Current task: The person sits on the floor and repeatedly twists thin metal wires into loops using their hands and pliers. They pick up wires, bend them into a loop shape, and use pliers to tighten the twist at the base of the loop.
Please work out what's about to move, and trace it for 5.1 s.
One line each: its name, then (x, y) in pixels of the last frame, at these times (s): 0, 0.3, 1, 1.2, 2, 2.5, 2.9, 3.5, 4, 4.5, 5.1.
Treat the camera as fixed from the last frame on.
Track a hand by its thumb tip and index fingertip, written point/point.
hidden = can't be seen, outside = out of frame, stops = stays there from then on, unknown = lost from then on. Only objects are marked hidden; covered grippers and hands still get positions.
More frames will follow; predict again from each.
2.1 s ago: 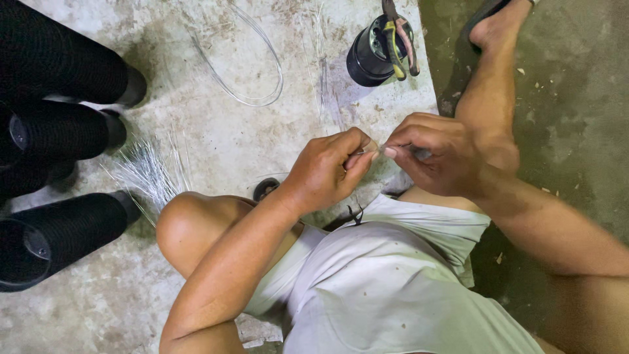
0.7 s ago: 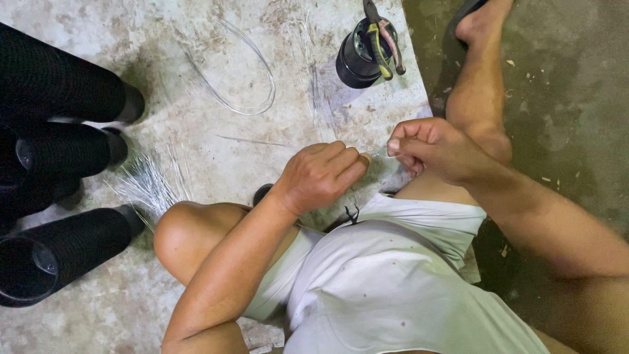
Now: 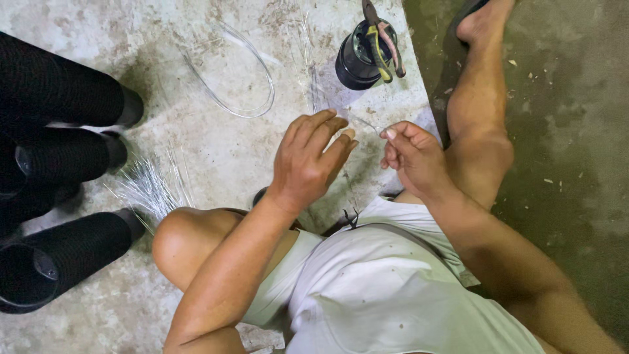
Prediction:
pliers with yellow and pink handles: (378, 35) (378, 35) (375, 33) (378, 31) (341, 137) (331, 143) (333, 143) (342, 142) (340, 148) stops
thin silver wire strands: (339, 112) (306, 109) (321, 60) (324, 51) (342, 60) (339, 65) (340, 65) (347, 63) (348, 67) (351, 66) (356, 63)
left hand: (347, 147)/(345, 134) (342, 130)/(341, 120) (302, 111)/(301, 105) (290, 109)/(289, 103) (296, 122)/(295, 111) (299, 125)/(297, 121) (300, 126)/(297, 125) (301, 123)/(301, 124) (306, 122)/(314, 129) (309, 123)/(319, 133) (308, 124)/(317, 134)
right hand: (391, 134)/(386, 138) (349, 134)/(345, 140) (388, 71)/(398, 37) (386, 56)/(399, 41) (357, 162)/(347, 149) (352, 167)/(347, 157) (355, 165)/(352, 158) (359, 169)/(349, 162) (359, 169)/(356, 167) (356, 168)/(351, 162) (357, 172)/(345, 159)

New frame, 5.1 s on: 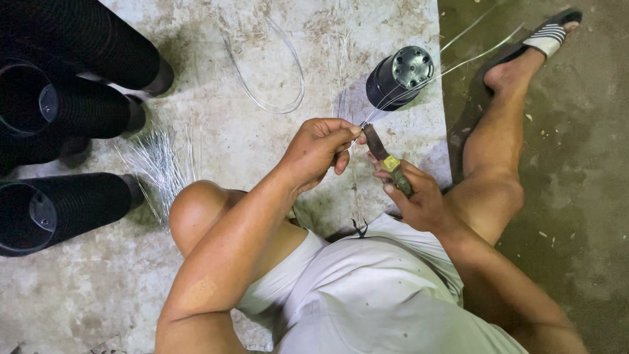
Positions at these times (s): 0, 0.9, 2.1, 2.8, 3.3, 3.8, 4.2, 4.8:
pliers with yellow and pink handles: (389, 162) (392, 168) (396, 161) (396, 162) (397, 163) (396, 163) (396, 155) (418, 67)
thin silver wire strands: (415, 87) (429, 103) (423, 83) (421, 81) (418, 72) (414, 74) (408, 72) (376, 76)
left hand: (356, 131)/(361, 142) (360, 139)/(364, 154) (357, 142)/(361, 123) (363, 135)/(362, 131) (364, 133)/(365, 131) (365, 134)/(366, 137) (361, 132)/(365, 135) (356, 127)/(358, 121)
right hand: (387, 187)/(378, 173) (388, 185)/(382, 174) (394, 190)/(384, 183) (395, 185)/(393, 182) (395, 192)/(386, 183) (394, 188)/(392, 185) (395, 181)/(390, 176) (410, 92)/(427, 85)

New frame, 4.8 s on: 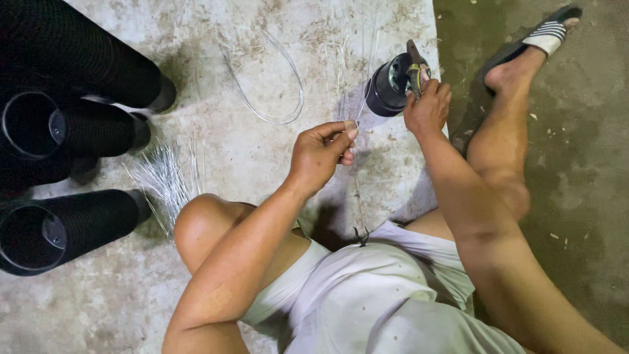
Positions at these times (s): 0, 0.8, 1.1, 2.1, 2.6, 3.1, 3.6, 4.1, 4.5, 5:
thin silver wire strands: (371, 83) (387, 100) (326, 92) (318, 71) (124, 144) hidden hidden hidden hidden hidden
left hand: (353, 134)/(356, 128) (363, 142)/(358, 135) (363, 133)/(365, 119) (329, 100)/(323, 82) (139, 160)/(137, 158) (197, 247)/(205, 240) (250, 138)/(239, 111) (275, 113)/(278, 112) (289, 125)/(288, 123) (288, 107)/(288, 103)
right hand: (409, 94)/(426, 86) (375, 128)/(366, 130) (368, 148)/(364, 156) (380, 173)/(372, 153) unknown

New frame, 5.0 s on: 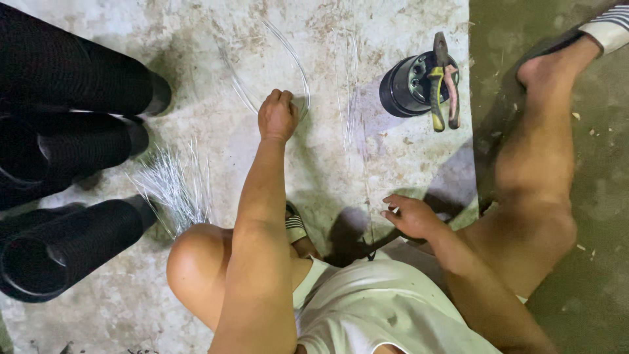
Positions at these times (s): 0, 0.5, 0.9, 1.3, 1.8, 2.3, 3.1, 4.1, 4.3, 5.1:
thin silver wire strands: (285, 118) (261, 98) (376, 267) (515, 215) (433, 249) (385, 174) (373, 182) (353, 209) (346, 223) (340, 211)
left hand: (290, 104)/(290, 99) outside (402, 275)/(430, 271) (407, 278)/(437, 267) (309, 161)/(305, 128) (319, 155)/(324, 128) (320, 154)/(335, 134) (347, 176)/(363, 161) (327, 160)/(343, 146) (302, 159)/(309, 137)
right hand: (383, 214)/(385, 202) (389, 204)/(390, 192) (465, 212)/(437, 187) (495, 217)/(492, 198) (477, 200)/(474, 186) (429, 228)/(424, 215) (419, 222)/(415, 211) (391, 211)/(388, 197) (356, 236)/(358, 221) (331, 217)/(332, 209)

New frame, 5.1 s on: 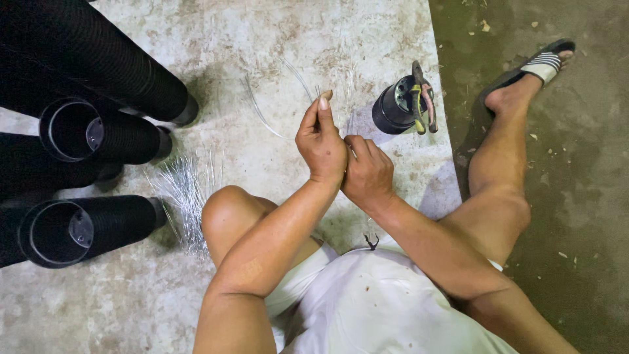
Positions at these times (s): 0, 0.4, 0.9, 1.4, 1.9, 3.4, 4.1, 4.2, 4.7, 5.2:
thin silver wire strands: (349, 149) (346, 153) (342, 154) (334, 150) (353, 151) (345, 157) (335, 159) (334, 160) (342, 168) (347, 175)
left hand: (323, 102)/(328, 92) (325, 102)/(332, 93) (325, 102)/(335, 96) (296, 99)/(304, 91) (299, 101)/(308, 94) (403, 178)/(398, 169) (399, 169)/(396, 170) (399, 169)/(397, 170) (394, 178)/(393, 179) (399, 182)/(393, 181)
right hand: (342, 155)/(343, 146) (344, 162)/(346, 157) (345, 159)/(340, 158) (367, 171)/(369, 167) (425, 182)/(427, 174) (405, 181)/(405, 181) (404, 178)/(400, 178) (403, 177)/(400, 179) (399, 182)/(398, 183) (403, 186)/(401, 184)

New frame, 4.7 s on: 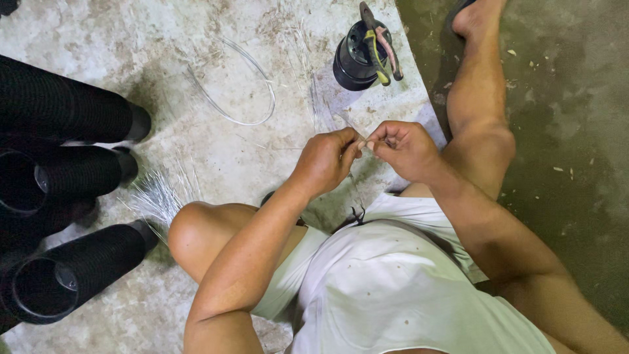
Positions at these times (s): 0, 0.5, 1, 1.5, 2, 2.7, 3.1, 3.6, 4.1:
thin silver wire strands: (305, 148) (310, 155) (341, 142) (326, 137) (358, 143) (304, 126) (316, 123) (365, 148) (355, 125)
left hand: (358, 146)/(358, 147) (364, 149)/(358, 149) (368, 145)/(365, 159) (369, 167)/(365, 166) (373, 156)/(370, 170) (368, 172)/(371, 161) (368, 172)/(370, 164) (376, 159)/(374, 173) (376, 144)/(377, 148)
right hand: (370, 146)/(369, 147) (372, 151)/(370, 149) (378, 152)/(377, 147) (390, 160)/(386, 165) (383, 161)/(385, 157) (388, 163)/(386, 168) (385, 163)/(383, 166) (384, 164)/(383, 159) (395, 132)/(392, 134)

